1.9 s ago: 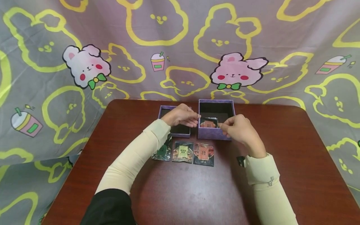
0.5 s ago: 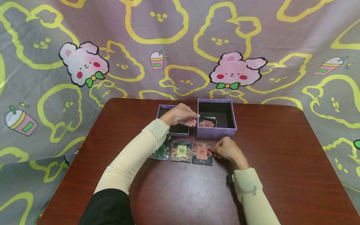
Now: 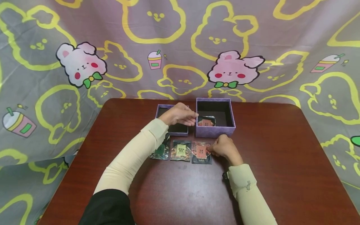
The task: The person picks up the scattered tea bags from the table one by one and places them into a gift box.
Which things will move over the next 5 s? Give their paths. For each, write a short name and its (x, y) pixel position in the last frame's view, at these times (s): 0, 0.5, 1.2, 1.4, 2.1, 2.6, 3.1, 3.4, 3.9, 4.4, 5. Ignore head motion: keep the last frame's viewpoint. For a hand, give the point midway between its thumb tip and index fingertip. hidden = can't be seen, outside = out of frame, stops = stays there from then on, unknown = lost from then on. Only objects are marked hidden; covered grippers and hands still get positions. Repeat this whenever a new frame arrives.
tea bag with orange label: (201, 153) (206, 154) (210, 153) (211, 152) (214, 140) (216, 131) (216, 123) (215, 119) (211, 117) (208, 122) (208, 122)
right hand: (211, 151) (213, 150) (217, 146) (219, 145) (224, 136) (226, 126) (226, 118) (225, 114) (224, 111) (223, 112) (210, 127)

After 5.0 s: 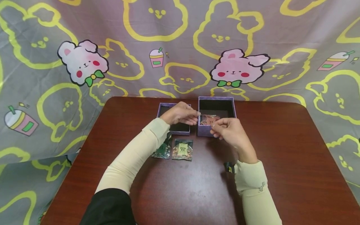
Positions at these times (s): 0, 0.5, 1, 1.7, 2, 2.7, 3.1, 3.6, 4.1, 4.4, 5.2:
tea bag with yellow label: (183, 149) (183, 149) (183, 149) (183, 149) (182, 150) (186, 153) (187, 150) (197, 141) (204, 130) (208, 124) (216, 112)
right hand: (212, 127) (199, 141) (192, 148) (189, 145) (190, 145) (190, 148) (195, 146) (207, 137) (215, 126) (218, 120) (226, 108)

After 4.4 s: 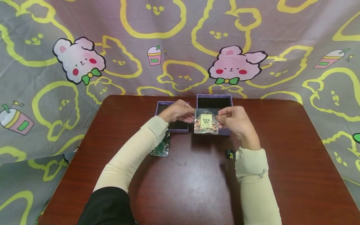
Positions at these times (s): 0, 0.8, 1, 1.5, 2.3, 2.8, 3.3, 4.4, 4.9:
tea bag with yellow label: (206, 121) (214, 110) (214, 109) (206, 118) stops
right hand: (217, 117) (224, 105) (223, 105) (217, 109) (176, 154) (164, 158) (163, 155) (168, 154) (169, 151)

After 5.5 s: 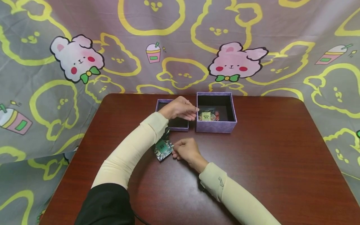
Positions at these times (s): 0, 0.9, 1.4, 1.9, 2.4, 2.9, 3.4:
tea bag with green label: (162, 148) (171, 147) (188, 145) (197, 131) (210, 115) (212, 105) (210, 113)
right hand: (173, 149) (185, 146) (201, 144) (212, 133) (222, 121) (225, 113) (232, 112)

